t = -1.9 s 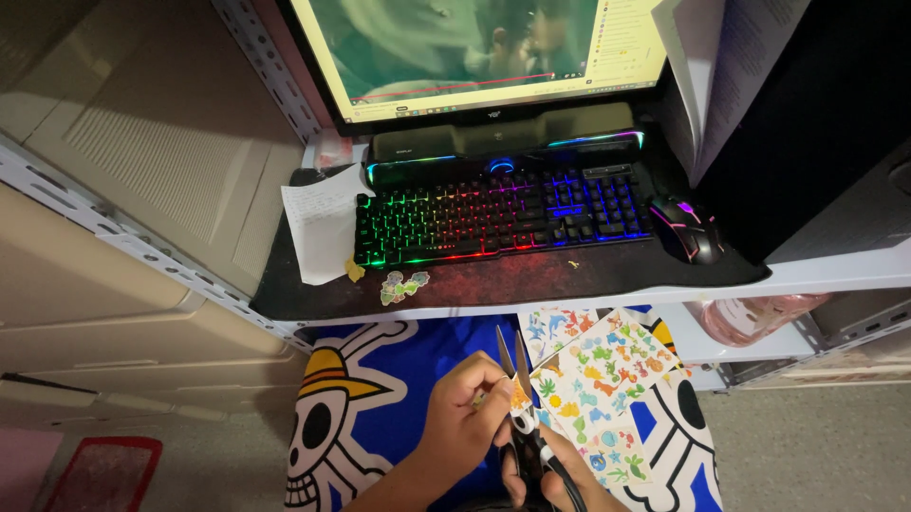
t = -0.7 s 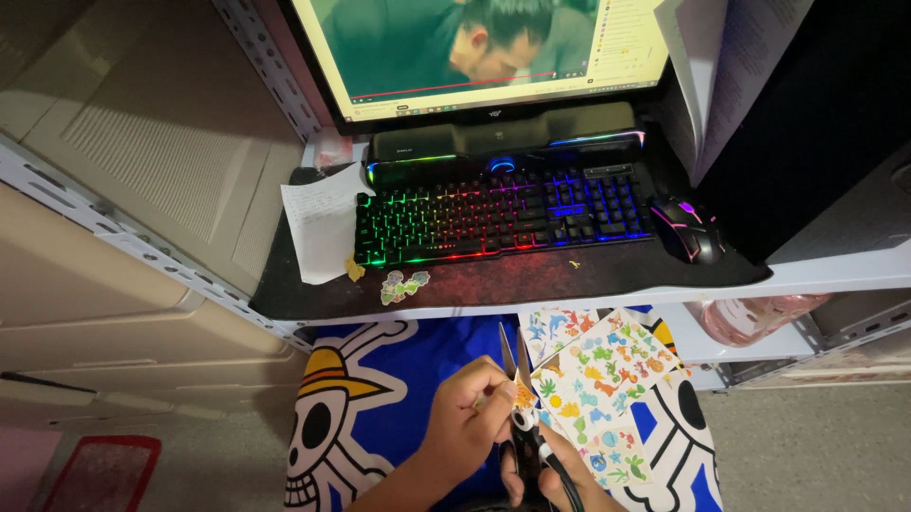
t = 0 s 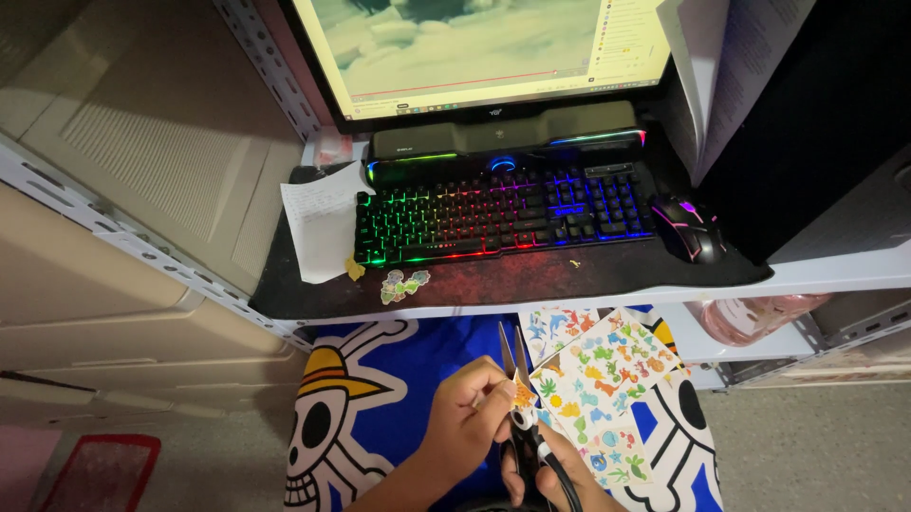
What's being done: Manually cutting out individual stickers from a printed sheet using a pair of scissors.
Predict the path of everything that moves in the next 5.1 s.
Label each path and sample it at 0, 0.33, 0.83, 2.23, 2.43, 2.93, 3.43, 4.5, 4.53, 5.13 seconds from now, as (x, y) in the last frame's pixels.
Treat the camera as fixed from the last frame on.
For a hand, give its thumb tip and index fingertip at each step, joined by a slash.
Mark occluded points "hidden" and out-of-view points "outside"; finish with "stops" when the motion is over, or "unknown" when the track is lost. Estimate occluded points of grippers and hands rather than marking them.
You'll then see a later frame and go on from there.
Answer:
black-handled scissors: (522, 418) (522, 418) (521, 417) (514, 420) (557, 393) (555, 397) (570, 396) (505, 429) stops
small orange and blue sticker piece: (521, 394) (520, 394) (513, 391) (489, 404) (490, 426) (496, 436) (500, 434) (488, 396) stops
left hand: (510, 383)/(497, 411) (510, 383)/(496, 411) (518, 387)/(502, 404) (491, 398)/(487, 401) (495, 422)/(486, 421) (500, 444)/(494, 444) (501, 439)/(490, 442) (492, 392)/(479, 397) stops
right hand: (548, 473)/(493, 442) (547, 473)/(493, 441) (535, 474)/(488, 442) (518, 477)/(483, 433) (514, 444)/(517, 392) (504, 446)/(519, 394) (516, 437)/(538, 392) (517, 487)/(479, 445) stops

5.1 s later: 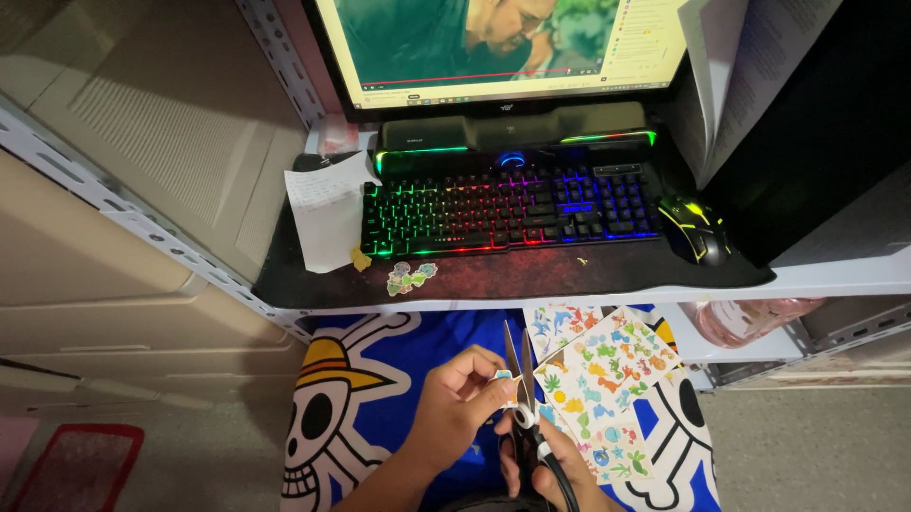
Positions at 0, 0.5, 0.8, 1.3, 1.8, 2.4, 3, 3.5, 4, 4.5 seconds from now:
black-handled scissors: (524, 418) (523, 416) (523, 416) (523, 417) (521, 416) (522, 415) (521, 413) (521, 413) (529, 406) (548, 393)
small orange and blue sticker piece: (507, 387) (506, 388) (506, 388) (504, 389) (509, 388) (512, 388) (511, 387) (511, 386) (498, 391) (510, 424)
left hand: (511, 384)/(496, 393) (514, 384)/(491, 397) (512, 383)/(491, 395) (504, 382)/(493, 388) (508, 383)/(495, 390) (514, 382)/(494, 396) (513, 383)/(495, 399) (513, 385)/(493, 398) (500, 385)/(496, 383) (506, 422)/(524, 394)
right hand: (541, 474)/(495, 433) (540, 469)/(493, 430) (539, 470)/(495, 432) (540, 471)/(493, 432) (532, 471)/(491, 426) (536, 472)/(491, 424) (533, 469)/(485, 422) (530, 466)/(487, 424) (526, 454)/(499, 414) (516, 434)/(518, 395)

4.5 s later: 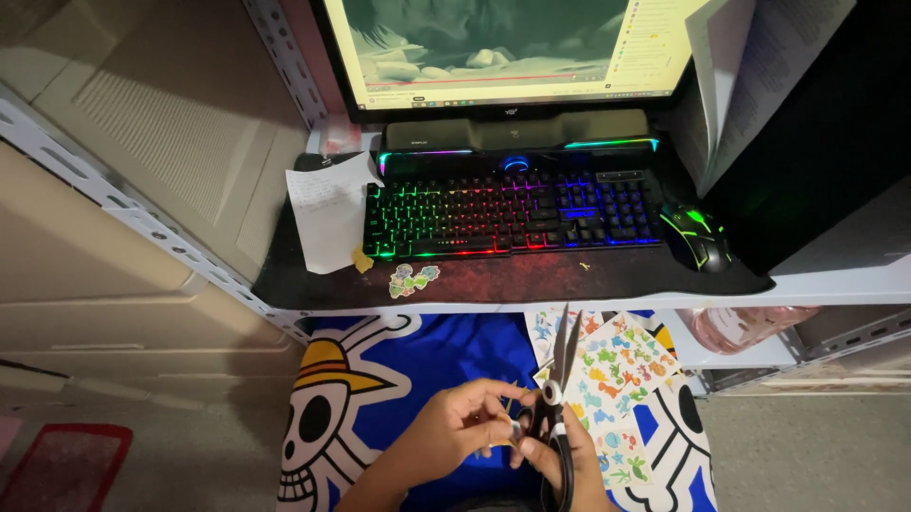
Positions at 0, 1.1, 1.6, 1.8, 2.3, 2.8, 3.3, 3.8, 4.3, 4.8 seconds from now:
black-handled scissors: (552, 398) (569, 392) (576, 393) stops
small orange and blue sticker piece: (514, 430) (514, 423) (525, 418) stops
left hand: (510, 427)/(528, 400) (519, 431)/(515, 432) (524, 422)/(515, 425) stops
right hand: (520, 439)/(521, 400) (523, 434)/(538, 392) (527, 430)/(547, 390) stops

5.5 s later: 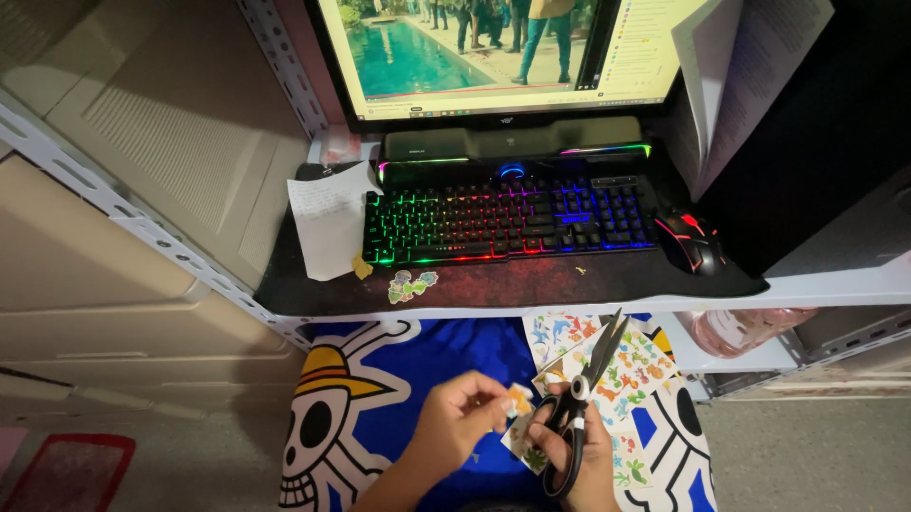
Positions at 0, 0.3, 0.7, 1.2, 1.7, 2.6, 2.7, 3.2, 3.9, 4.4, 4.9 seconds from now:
black-handled scissors: (579, 393) (553, 397) (555, 394) (560, 393) (575, 389) (579, 392) (586, 392) (595, 385) (589, 389) stops
small orange and blue sticker piece: (518, 401) (503, 368) (509, 375) (514, 390) (526, 416) stops
left hand: (509, 402)/(509, 403) (501, 377)/(493, 377) (504, 380)/(498, 384) (504, 384)/(513, 378) (515, 422)/(525, 407) (521, 410)/(519, 413) (534, 419)/(530, 408) (515, 408)/(535, 409) (524, 410)/(527, 405) (518, 405)/(521, 398) (516, 404)/(518, 393)
right hand: (531, 428)/(548, 390) (522, 442)/(520, 402) (526, 437)/(522, 394) (529, 431)/(530, 393) (527, 428)/(545, 387) (527, 428)/(550, 390) (534, 421)/(558, 385) (539, 418)/(563, 378) (534, 422)/(557, 384) stops

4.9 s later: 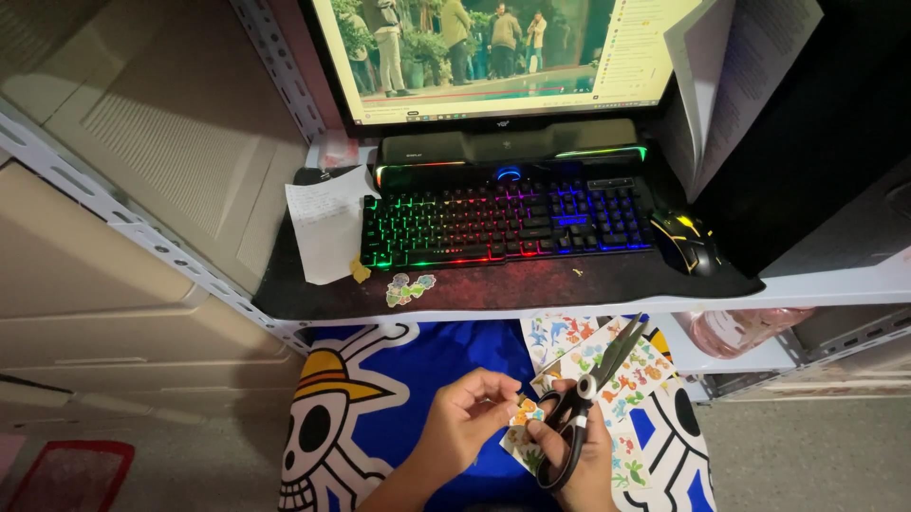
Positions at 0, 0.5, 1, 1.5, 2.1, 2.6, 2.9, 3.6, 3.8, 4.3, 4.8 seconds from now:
left hand: (515, 405)/(517, 394) (517, 409)/(518, 404) (519, 414)/(518, 409) (517, 411)/(514, 415) (516, 411)/(514, 413) stops

